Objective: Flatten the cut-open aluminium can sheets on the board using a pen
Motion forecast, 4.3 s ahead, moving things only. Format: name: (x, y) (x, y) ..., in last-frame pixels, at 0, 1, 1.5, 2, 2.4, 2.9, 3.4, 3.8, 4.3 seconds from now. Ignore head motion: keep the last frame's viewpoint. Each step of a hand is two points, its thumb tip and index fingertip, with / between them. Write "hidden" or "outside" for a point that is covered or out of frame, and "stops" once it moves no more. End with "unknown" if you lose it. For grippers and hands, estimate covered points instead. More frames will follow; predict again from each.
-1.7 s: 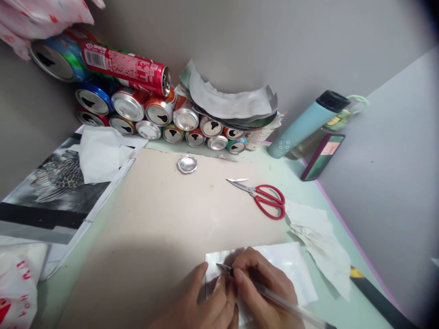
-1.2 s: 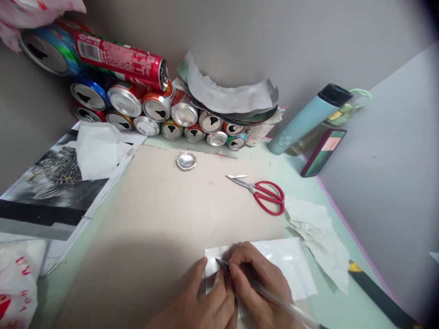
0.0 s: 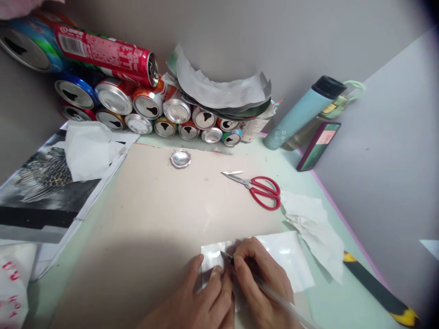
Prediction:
clear ballpoint pen: (266, 288) (278, 292) (283, 294) (286, 296) stops
left hand: (225, 317)/(229, 293) (224, 317)/(229, 296) (225, 321)/(230, 296) (227, 320)/(230, 299) stops
right hand: (237, 254)/(238, 274) (249, 253)/(250, 275) stops

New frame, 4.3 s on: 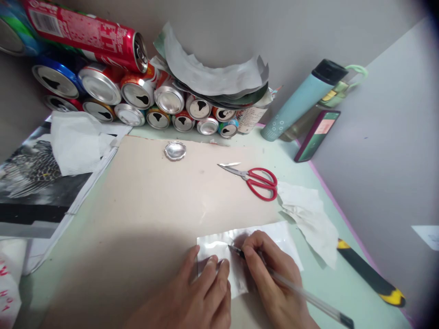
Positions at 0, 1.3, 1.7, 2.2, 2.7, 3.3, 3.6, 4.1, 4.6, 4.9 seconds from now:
clear ballpoint pen: (283, 281) (280, 285) (284, 286) (282, 282) (281, 282) (331, 276) (297, 272) (273, 239) (266, 242) (265, 244)
flat silver aluminium can sheet: (246, 259) (246, 259) (246, 259) (246, 259) (246, 259) (252, 278) (238, 295) (230, 282) (224, 275) (225, 277)
left hand: (222, 304)/(225, 289) (222, 314)/(224, 291) (222, 314)/(224, 290) (220, 310)/(223, 289) (220, 317)/(224, 289) (216, 307)/(217, 288) (212, 311)/(223, 281) (209, 295)/(216, 278) (208, 284)/(216, 266) (210, 287)/(216, 264)
right hand: (245, 244)/(246, 262) (242, 248)/(244, 268) (245, 248)/(250, 270) (244, 247)/(248, 268) (244, 247)/(250, 268) (280, 247)/(275, 242) (264, 250)/(268, 271) (236, 226)/(244, 238) (234, 225)/(240, 238) (235, 224)/(240, 237)

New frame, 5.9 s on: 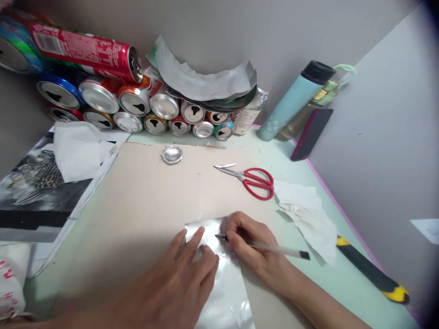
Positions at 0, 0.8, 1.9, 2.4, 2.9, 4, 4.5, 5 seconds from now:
clear ballpoint pen: (261, 246) (265, 248) (261, 246) (262, 245) (261, 247) (277, 215) (270, 231) (266, 233)
flat silver aluminium can sheet: (222, 276) (222, 276) (222, 276) (222, 276) (222, 276) (218, 272) (219, 266) (219, 268)
left hand: (199, 297)/(215, 265) (205, 292)/(217, 264) (201, 294)/(216, 265) (199, 293)/(216, 265) (206, 301)/(216, 264) (191, 290)/(218, 270) (195, 281)/(220, 253) (195, 274)/(218, 249)
right hand: (229, 229)/(236, 243) (230, 242)/(240, 251) (230, 230)/(238, 242) (232, 225)/(239, 240) (230, 232)/(238, 245) (251, 204)/(256, 216) (238, 216)/(245, 228) (238, 218)/(241, 229)

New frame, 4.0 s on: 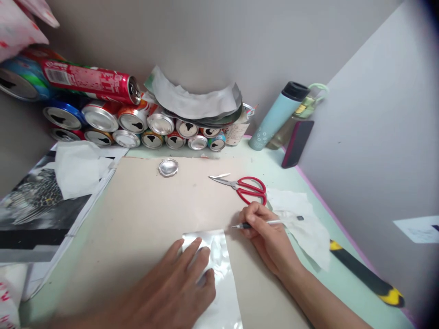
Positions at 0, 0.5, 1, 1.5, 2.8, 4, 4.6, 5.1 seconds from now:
clear ballpoint pen: (268, 223) (262, 239) (259, 241) (257, 245) (258, 249) stops
left hand: (189, 304)/(214, 281) (192, 294)/(216, 263) (192, 288)/(215, 260) (188, 289)/(213, 259) (192, 292)/(214, 258) (193, 304)/(211, 258) (198, 312)/(210, 258) (194, 310)/(212, 257)
right hand: (243, 213)/(249, 224) (233, 225)/(239, 237) (232, 227)/(236, 238) (230, 229)/(234, 241) (233, 227)/(236, 242) (226, 233)/(232, 248) (228, 230)/(231, 244) (231, 229)/(234, 243)

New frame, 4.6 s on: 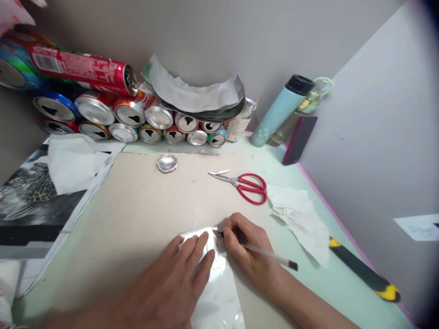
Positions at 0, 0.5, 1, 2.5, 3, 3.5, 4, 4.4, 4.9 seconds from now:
clear ballpoint pen: (254, 249) (257, 249) (256, 253) hidden (241, 235) (264, 267) (250, 265) (249, 272) (250, 273)
flat silver aluminium can sheet: (214, 279) (214, 279) (214, 279) (232, 257) (226, 236) (214, 217) stops
left hand: (197, 308)/(209, 255) (193, 307)/(211, 254) (195, 308)/(212, 255) (194, 280)/(201, 253) (195, 273)/(208, 246) (202, 274)/(213, 224) (196, 285)/(211, 222) stops

